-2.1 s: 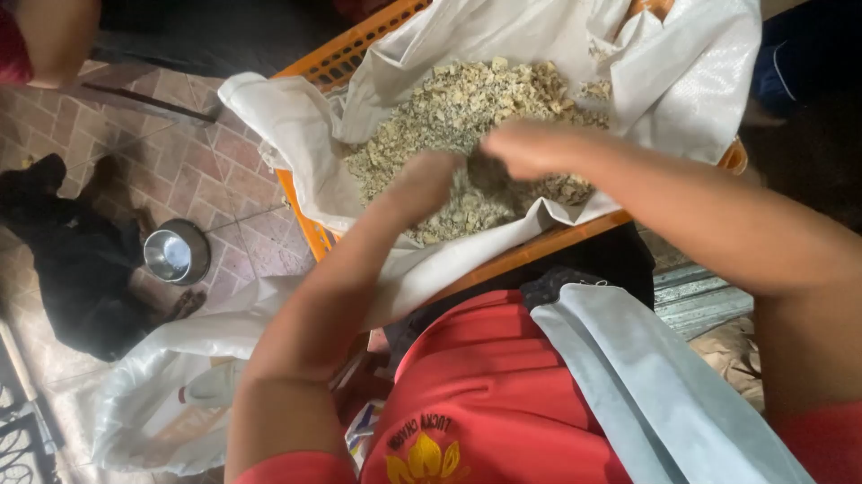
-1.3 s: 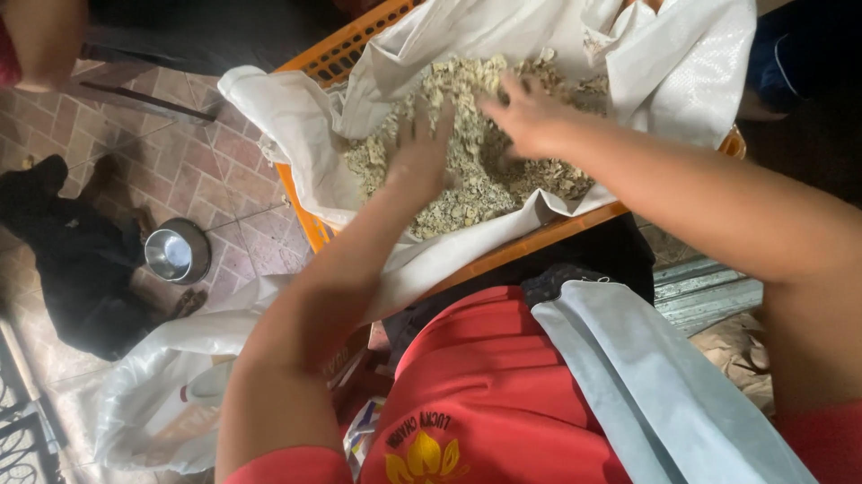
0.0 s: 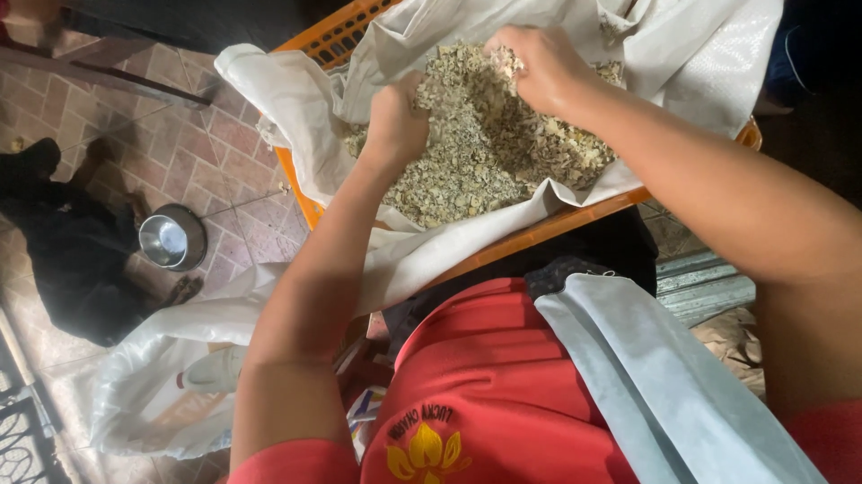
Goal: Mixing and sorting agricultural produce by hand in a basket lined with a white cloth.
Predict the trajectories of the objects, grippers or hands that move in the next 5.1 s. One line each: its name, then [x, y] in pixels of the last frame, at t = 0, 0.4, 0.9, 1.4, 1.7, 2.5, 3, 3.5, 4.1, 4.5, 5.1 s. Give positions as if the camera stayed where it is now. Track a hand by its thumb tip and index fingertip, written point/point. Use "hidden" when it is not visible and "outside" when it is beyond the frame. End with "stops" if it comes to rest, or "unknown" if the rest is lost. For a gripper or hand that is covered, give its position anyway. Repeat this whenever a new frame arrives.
left hand: [407, 121]/[432, 96] [438, 140]/[437, 67] [431, 138]/[460, 106] [446, 98]/[418, 126] [420, 128]/[435, 99] [440, 116]/[442, 102] [450, 124]/[445, 106] [452, 124]/[444, 105] [464, 170]/[465, 163] [458, 145]/[463, 151] [454, 129]/[436, 133]
right hand: [528, 79]/[492, 58] [489, 105]/[473, 71] [517, 102]/[502, 108] [482, 75]/[493, 45] [513, 87]/[502, 66] [496, 89]/[496, 89] [497, 69]/[482, 48] outside/[558, 21] [507, 166]/[516, 160] [527, 127]/[522, 137] [501, 110]/[500, 106]

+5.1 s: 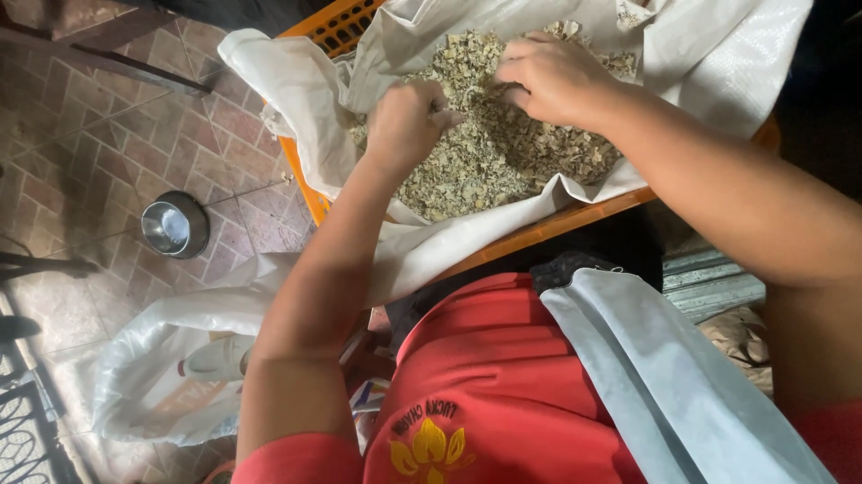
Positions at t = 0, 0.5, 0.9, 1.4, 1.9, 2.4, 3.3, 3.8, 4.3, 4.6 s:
left hand: [460, 119]/[441, 123] [471, 160]/[473, 141] [447, 96]/[447, 116] [440, 103]/[454, 108] [468, 98]/[443, 121] [462, 112]/[447, 116] [470, 115]/[445, 121] [473, 111]/[442, 117] [471, 148]/[471, 148] [455, 142]/[468, 145]
right hand: [509, 100]/[508, 97] [537, 148]/[536, 148] [510, 92]/[522, 108] [522, 92]/[506, 100] [505, 122]/[488, 118] [539, 93]/[529, 97] [520, 144]/[514, 138] [511, 118]/[512, 123] [537, 142]/[521, 137] [537, 117]/[516, 123]

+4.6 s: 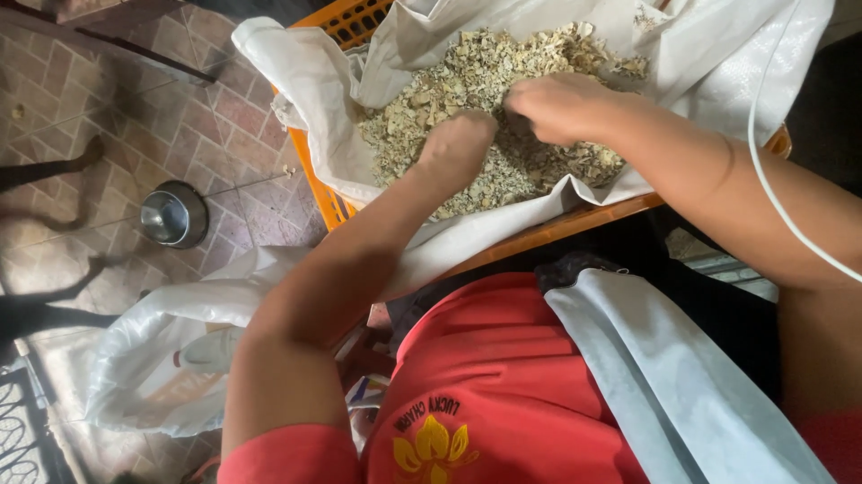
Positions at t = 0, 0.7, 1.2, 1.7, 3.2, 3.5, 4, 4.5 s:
left hand: [463, 140]/[477, 144] [475, 153]/[478, 140] [486, 117]/[477, 121] [476, 112]/[484, 107] [468, 108]/[476, 125] [475, 115]/[480, 126] [482, 128]/[486, 138] [482, 154]/[487, 156]
right hand: [547, 118]/[526, 123] [545, 131]/[526, 130] [533, 96]/[523, 102] [520, 88]/[513, 98] [545, 143]/[530, 141] [525, 117]/[526, 126] [525, 109]/[522, 120] [521, 104]/[516, 121]

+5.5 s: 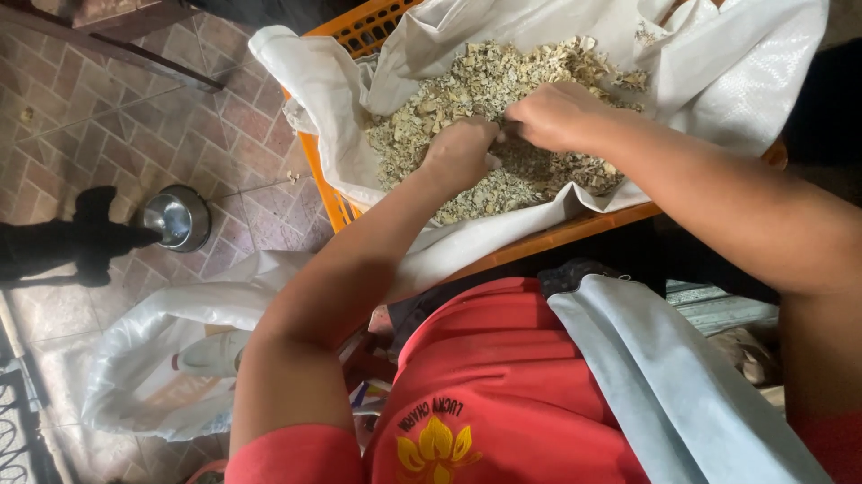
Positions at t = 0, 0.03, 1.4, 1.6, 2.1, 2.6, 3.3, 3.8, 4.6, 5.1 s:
pile of beige-green dried produce flakes: [500, 128] [500, 128] [503, 127] [509, 126] [519, 128] [519, 135] [523, 131] stops
left hand: [497, 163]/[492, 152] [497, 164]/[494, 151] [490, 160]/[486, 148] [491, 152]/[486, 144] [493, 149]/[489, 136] [467, 132]/[476, 140] [475, 136]/[480, 128] [480, 138]/[477, 129] stops
right hand: [528, 131]/[536, 142] [525, 133]/[536, 143] [534, 134]/[515, 136] [542, 134]/[532, 141] [559, 142]/[565, 151] [569, 133]/[567, 145] [568, 88]/[527, 101] [566, 92]/[535, 96] [560, 98]/[533, 95] [561, 99]/[531, 95]

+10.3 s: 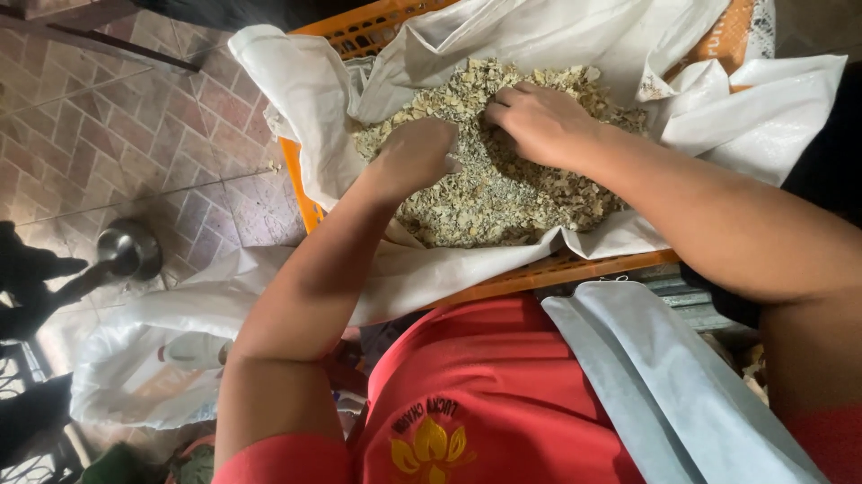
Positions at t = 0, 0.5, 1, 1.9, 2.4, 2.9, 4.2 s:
right hand: [530, 129]/[496, 120] [527, 129]/[494, 120] [522, 134]/[496, 121] [524, 131]/[495, 121] [527, 133]/[495, 120] [524, 133]/[495, 120] [513, 136]/[489, 135]

